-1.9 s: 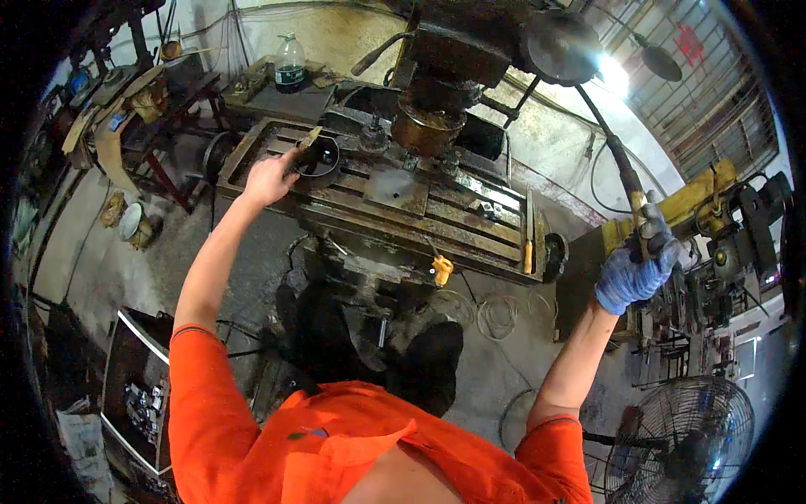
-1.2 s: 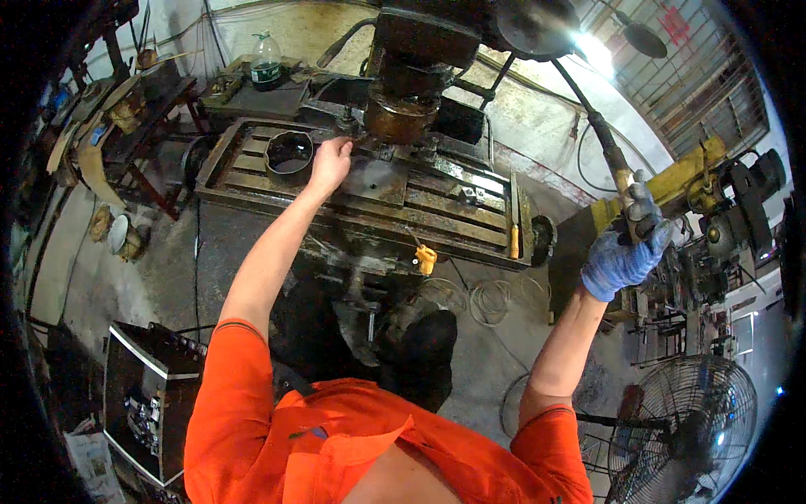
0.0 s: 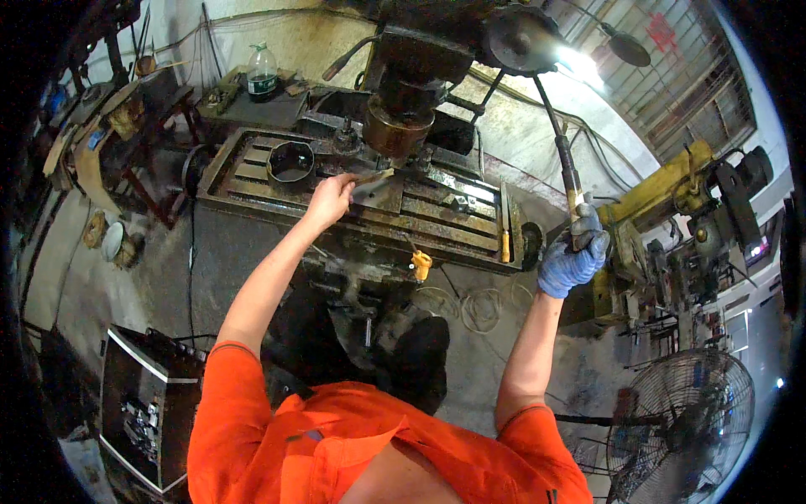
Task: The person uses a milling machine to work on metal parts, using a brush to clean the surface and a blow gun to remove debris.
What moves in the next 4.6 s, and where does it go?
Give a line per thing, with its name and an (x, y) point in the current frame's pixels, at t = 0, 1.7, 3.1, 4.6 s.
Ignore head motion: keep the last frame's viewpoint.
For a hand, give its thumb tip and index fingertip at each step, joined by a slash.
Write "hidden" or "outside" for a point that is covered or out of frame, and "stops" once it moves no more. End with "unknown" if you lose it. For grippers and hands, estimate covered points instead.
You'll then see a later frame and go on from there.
wooden-handled brush: (370, 178) (332, 155) (280, 159) (280, 159)
yellow blow gun: (421, 263) (421, 263) (393, 189) (336, 306)
left hand: (352, 185)/(355, 180) (308, 170)/(311, 159) (211, 231)/(213, 216) (137, 403)/(133, 401)

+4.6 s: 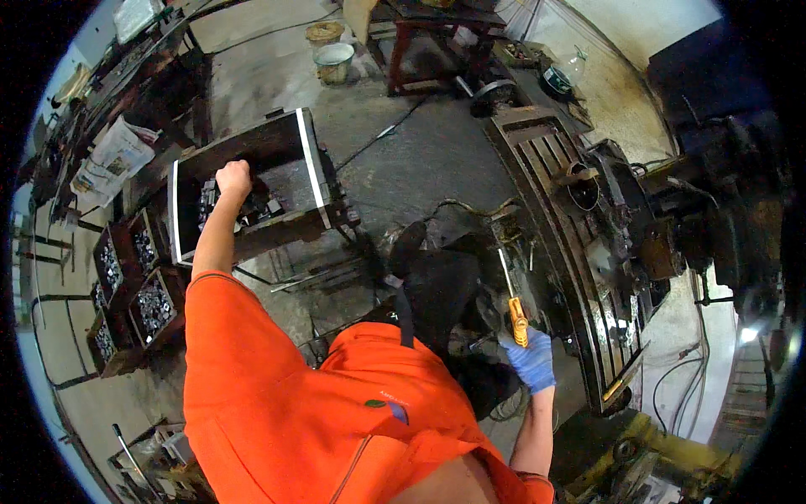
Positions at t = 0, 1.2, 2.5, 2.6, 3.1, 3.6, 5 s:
yellow blow gun: (516, 315) (523, 301) (571, 344) stops
long machine feed lever: hidden hidden hidden hidden hidden (714, 410) (699, 393)
small metal block: hidden (513, 205) (616, 249) (618, 251) (617, 252) (613, 248) hidden
left hand: (243, 177)/(241, 172) (515, 214)/(517, 202) (609, 258)/(615, 250) (611, 259)/(616, 249) (611, 254)/(607, 243) (608, 252)/(604, 238) (592, 215)/(593, 205)
right hand: (500, 337)/(510, 337) (516, 320)/(526, 331) (576, 374)/(578, 373) (595, 390)/(597, 389) unknown

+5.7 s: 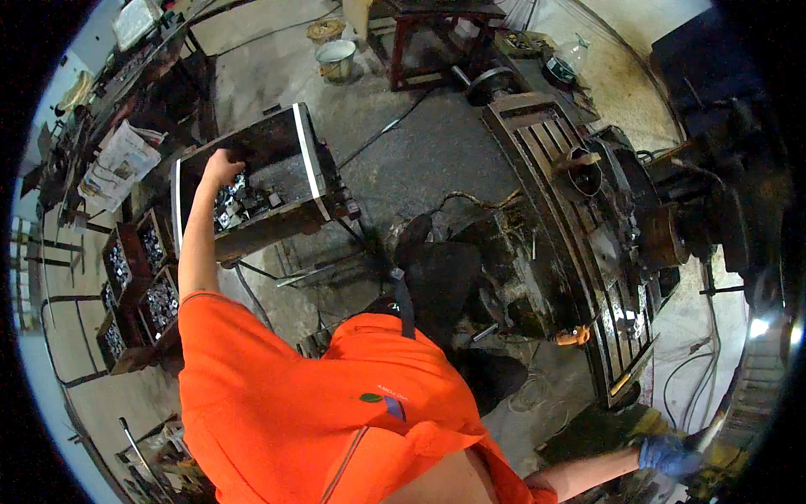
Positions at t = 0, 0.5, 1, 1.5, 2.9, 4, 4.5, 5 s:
yellow blow gun: (574, 336) (574, 336) (574, 336) (574, 336) (591, 292) (582, 335) stops
long machine feed lever: (715, 422) (736, 443) hidden hidden hidden hidden hidden hidden
small metal block: hidden hidden hidden (206, 141) (481, 165) (617, 239) (624, 237) (624, 237)
left hand: (238, 164)/(230, 157) (232, 163)/(232, 163) (232, 166)/(228, 162) (198, 142)/(207, 137) (484, 176)/(474, 167) (610, 242)/(614, 237) (610, 241)/(615, 238) (616, 240)/(618, 225)

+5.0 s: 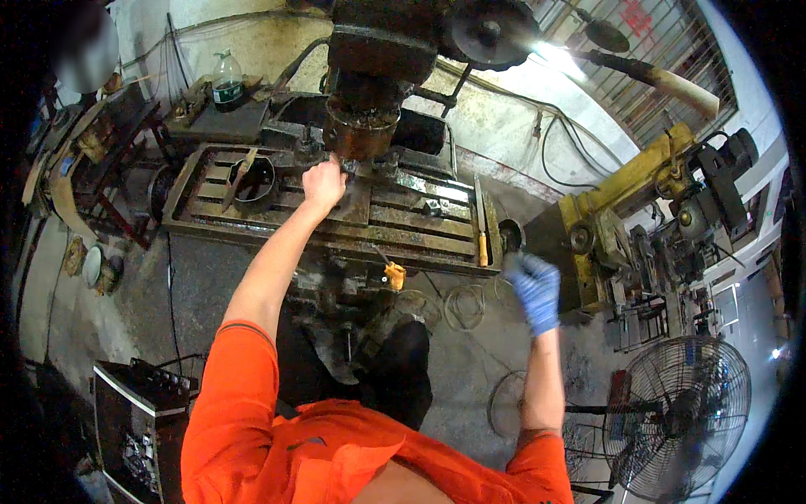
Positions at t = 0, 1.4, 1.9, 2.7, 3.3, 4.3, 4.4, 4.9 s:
wooden-handled brush: (239, 176) (239, 176) (239, 171) (331, 172) (269, 164) (247, 178) stops
long machine feed lever: (659, 78) (587, 164) (587, 164) (577, 170) (559, 179) (578, 194) (572, 178) (614, 176)
left hand: (344, 176)/(333, 165) (272, 173)/(269, 152) (224, 196)/(226, 176) (318, 177)/(318, 171) (252, 179)/(253, 172) (97, 322)/(88, 314) (96, 391)/(90, 388) (127, 434)/(122, 435)
right hand: (509, 266)/(513, 258) (629, 215)/(615, 203) (624, 211)/(611, 200) (610, 216)/(594, 204) (593, 227)/(574, 210) (603, 223)/(603, 208) (602, 213)/(609, 205) (634, 183)/(643, 173)

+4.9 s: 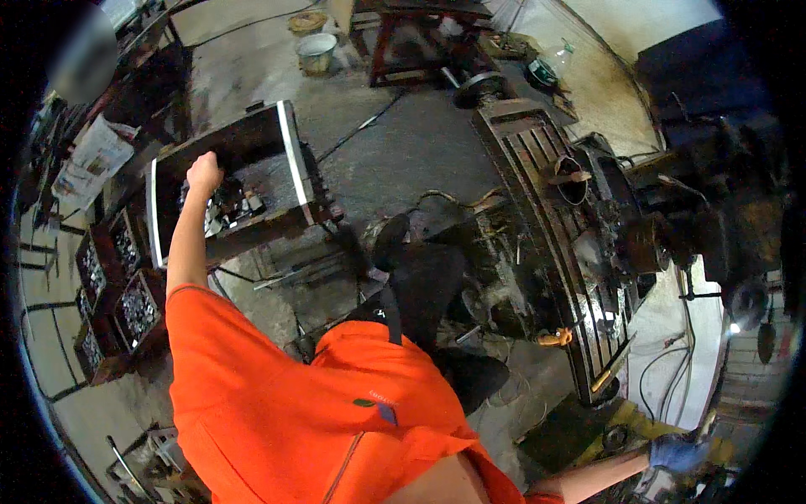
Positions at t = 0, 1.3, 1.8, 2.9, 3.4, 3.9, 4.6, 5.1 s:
yellow blow gun: (554, 338) (548, 330) (603, 351) (576, 342) (557, 327) (555, 334) stops
long machine feed lever: (709, 418) hidden hidden hidden hidden hidden (720, 399) (709, 397)
small metal block: hidden hidden (231, 102) (564, 259) (592, 235) (603, 240) stops
left hand: (217, 170)/(211, 165) (224, 168)/(217, 158) (223, 97)/(231, 100) (566, 257)/(564, 255) (583, 242)/(588, 238) (596, 247)/(600, 236) (594, 243)/(593, 227) (595, 243)/(594, 227)
right hand: (703, 434)/(710, 434) (536, 337)/(536, 338) (580, 346)/(584, 349) (560, 354)/(557, 360) (545, 332)/(552, 333) (568, 383)/(573, 381) (707, 451)/(710, 434) (694, 448)/(696, 428)

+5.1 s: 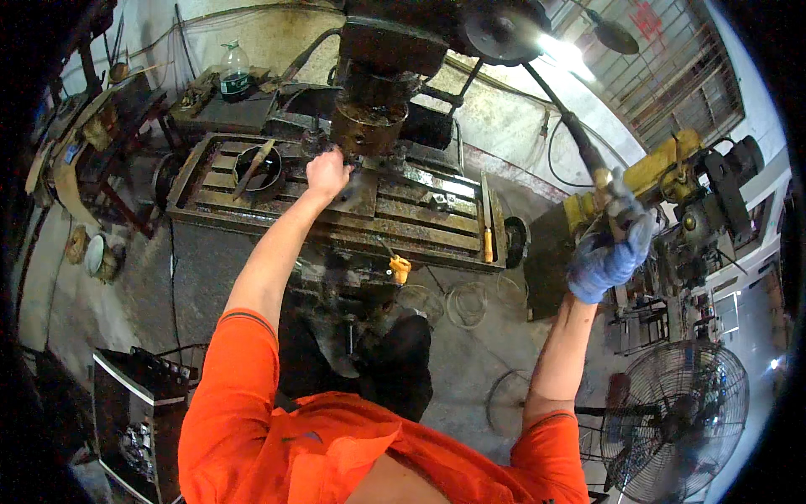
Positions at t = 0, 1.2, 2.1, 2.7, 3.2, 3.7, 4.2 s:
long machine feed lever: (592, 159) (565, 177) (576, 168) (629, 141) (639, 127) (655, 100) (655, 100)
left hand: (349, 167)/(335, 158) (245, 203)/(241, 196) (112, 286)/(108, 279) (116, 427)/(110, 428) (129, 452)/(115, 450) (129, 448)/(121, 442) (112, 437)/(106, 439)
right hand: (643, 223)/(619, 201) (605, 240)/(577, 234) (616, 227)/(605, 205) (645, 166)/(657, 168) unknown

